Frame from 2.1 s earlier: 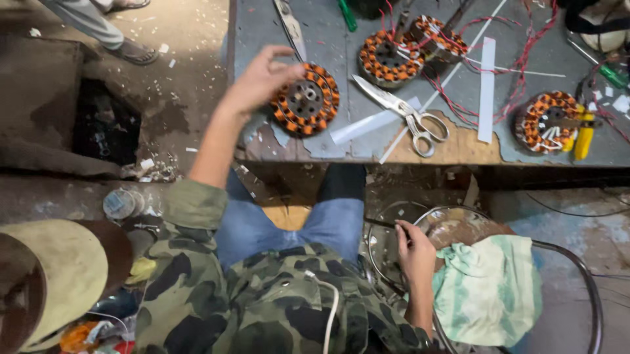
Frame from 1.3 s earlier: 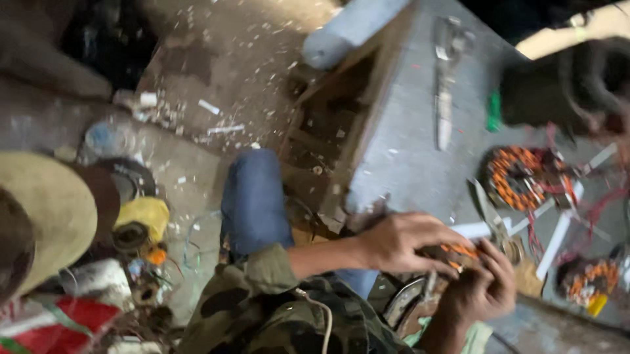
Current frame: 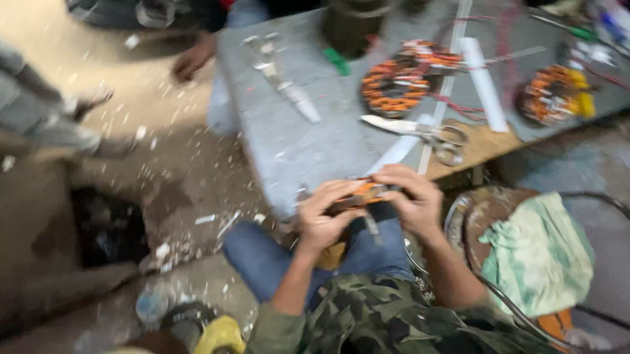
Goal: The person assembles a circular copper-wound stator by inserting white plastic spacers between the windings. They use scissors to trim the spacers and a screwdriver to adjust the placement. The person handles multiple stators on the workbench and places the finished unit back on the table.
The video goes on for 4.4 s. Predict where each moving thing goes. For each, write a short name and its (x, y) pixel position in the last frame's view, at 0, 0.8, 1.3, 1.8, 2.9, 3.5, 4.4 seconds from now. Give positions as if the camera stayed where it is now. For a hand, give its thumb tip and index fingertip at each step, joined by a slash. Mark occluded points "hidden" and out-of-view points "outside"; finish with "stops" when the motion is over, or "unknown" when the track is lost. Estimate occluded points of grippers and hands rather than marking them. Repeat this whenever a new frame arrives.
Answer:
copper-wound stator with steel shaft: (360, 195) (348, 200) (349, 200) (361, 185) (348, 167) (330, 158) (330, 158)
large steel scissors: (421, 132) (421, 132) (421, 132) (421, 132) (421, 132) (415, 135) (475, 176)
left hand: (365, 212)/(354, 186) (357, 215)/(346, 189) (357, 217)/(346, 191) (363, 198)/(351, 189) (331, 165)/(330, 155) (296, 152)/(285, 144) (376, 200)/(378, 186)
right hand: (381, 193)/(381, 178) (372, 194)/(371, 179) (371, 193)/(370, 180) (385, 179)/(388, 167) (387, 168)/(383, 152) (465, 169)/(449, 148) (458, 197)/(480, 169)

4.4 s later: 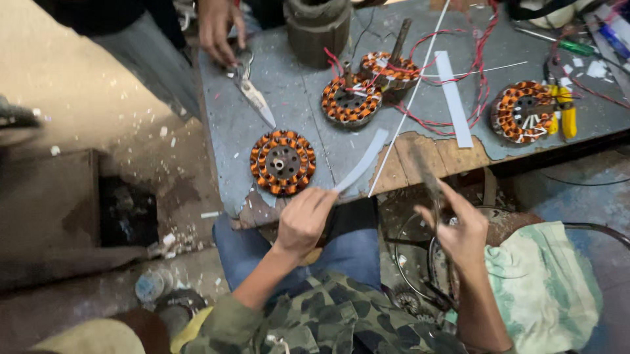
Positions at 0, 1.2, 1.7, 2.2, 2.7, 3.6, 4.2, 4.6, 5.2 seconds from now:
copper-wound stator with steel shaft: (282, 162) (282, 162) (282, 162) (282, 162) (282, 162) (282, 162) (282, 162) (295, 160) (300, 169)
large steel scissors: (434, 192) (370, 236) (368, 235) (368, 235) (390, 146) (374, 144) stops
small white plastic spacer: hidden (337, 191) (334, 191) (336, 190) (338, 207) (333, 205) hidden hidden (368, 195)
left hand: (329, 205)/(332, 192) (339, 194)/(333, 181) (335, 195)/(327, 177) (338, 196)/(329, 179) (335, 211)/(339, 201) (320, 211)/(319, 200) (264, 147)/(243, 128) (285, 151)/(275, 132) (300, 175)/(278, 147)
right hand: (421, 212)/(441, 185) (367, 270)/(370, 227) (372, 271)/(368, 226) (365, 264)/(370, 224) (403, 180)/(407, 140) (346, 202)/(344, 194) (306, 182)/(301, 178) (308, 195)/(299, 188) (373, 201)/(372, 195)

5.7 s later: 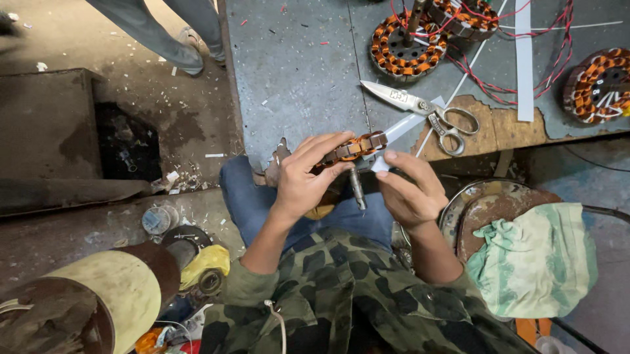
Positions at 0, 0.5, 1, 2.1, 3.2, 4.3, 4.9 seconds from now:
copper-wound stator with steel shaft: (348, 150) (348, 157) (352, 158) (352, 158) (354, 151) (319, 118) (319, 116)
small white plastic spacer: (380, 163) (369, 166) (368, 165) (368, 162) (367, 154) hidden (369, 170)
left hand: (349, 167)/(344, 133) (353, 177)/(347, 140) (353, 174)/(355, 145) (358, 173)/(359, 145) (360, 167)/(361, 135) (304, 97)/(291, 78) (361, 177)/(360, 161)
right hand: (378, 169)/(384, 168) (369, 167)/(372, 166) (367, 166)/(371, 167) (368, 169)/(364, 164) (384, 174)/(365, 155) (415, 164)/(411, 155) (378, 181)/(381, 169)

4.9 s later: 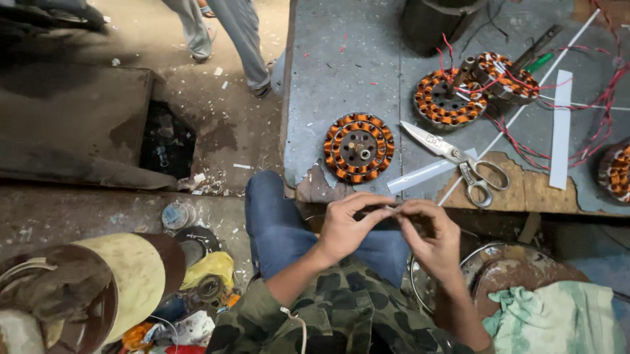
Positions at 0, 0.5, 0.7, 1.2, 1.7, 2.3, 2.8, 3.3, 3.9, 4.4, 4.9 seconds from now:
copper-wound stator with steel shaft: (358, 148) (358, 148) (358, 148) (358, 148) (358, 148) (358, 148) (358, 148) (363, 145) (380, 189) (381, 193) (383, 194)
large steel scissors: (458, 157) (457, 158) (462, 160) (406, 253) (403, 250) (470, 156) stops
small white plastic spacer: (396, 207) (386, 203) (391, 201) (403, 197) (403, 197) (404, 219) (410, 224) (408, 216) (406, 204) (399, 203) (398, 200)
left hand: (387, 213)/(389, 198) (380, 207)/(383, 195) (385, 206)/(388, 191) (401, 199)/(400, 179) (401, 202)/(400, 181) (400, 215)/(408, 208) (403, 228)/(401, 216) (356, 125)/(343, 98) (378, 207)/(384, 175) (382, 210)/(386, 180) (383, 208)/(389, 183)
right hand: (403, 220)/(408, 209) (484, 194)/(481, 171) (485, 200)/(481, 162) (407, 275)/(403, 241) (383, 276)/(406, 236) (483, 196)/(487, 154) (417, 228)/(417, 221) (447, 212)/(451, 203) (402, 208)/(409, 208) (400, 204)/(404, 204) (398, 208)/(398, 202)

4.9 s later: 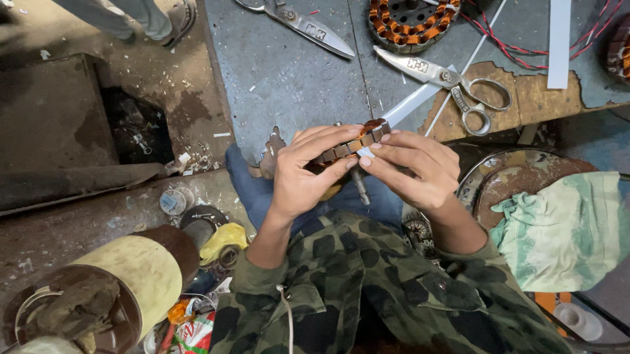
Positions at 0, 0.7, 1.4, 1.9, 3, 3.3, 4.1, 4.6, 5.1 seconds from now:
copper-wound stator with steel shaft: (350, 146) (351, 149) (352, 145) (351, 157) (352, 160) (345, 127) (334, 143) (312, 101) (309, 96)
small white plastic spacer: (365, 152) (369, 155) (369, 150) (366, 163) (364, 168) hidden hidden hidden hidden
left hand: (353, 163)/(353, 134) (357, 164)/(356, 132) (361, 162)/(359, 129) (368, 183)/(348, 142) (371, 189)/(352, 161) (346, 142)/(320, 106) (343, 153)/(330, 128) (295, 84)/(269, 47) (308, 129)/(308, 128)
right hand: (368, 161)/(364, 157) (372, 164)/(365, 159) (387, 166)/(368, 151) (362, 161)/(367, 129) (365, 181)/(371, 155) (366, 126)/(381, 100) (363, 137)/(360, 140) (418, 103)/(407, 78) (480, 112)/(470, 82)

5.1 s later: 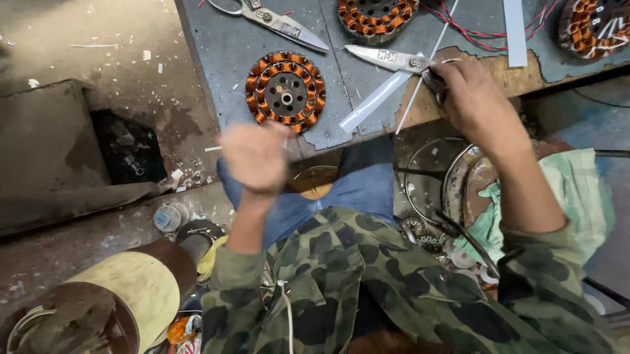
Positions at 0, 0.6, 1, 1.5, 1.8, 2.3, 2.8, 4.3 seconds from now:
copper-wound stator with steel shaft: (285, 92) (285, 92) (285, 92) (285, 92) (285, 92) (285, 92) (285, 92) (307, 102)
large steel scissors: (417, 65) (451, 122) (401, 179) (382, 171) (384, 165) (377, 167) (397, 153) (407, 50)
white plastic strip: (377, 99) (381, 97) (373, 84) (386, 96) (377, 86) (371, 86) stops
small white plastic spacer: hidden hidden hidden (348, 121) (349, 116) (346, 116) (347, 113) (397, 115)
left hand: (288, 123)/(289, 122) (338, 154)/(345, 134) (341, 121)/(336, 106) (349, 124)/(343, 109) (350, 123)/(345, 108) (345, 120)/(334, 98) (348, 125)/(340, 103) (308, 108)/(270, 63)
right hand: (450, 95)/(437, 66) (429, 135)/(460, 100) (390, 208)/(396, 164) (379, 203)/(379, 154) (376, 196)/(379, 153) (370, 204)/(372, 150) (386, 185)/(396, 137) (404, 114)/(414, 99)

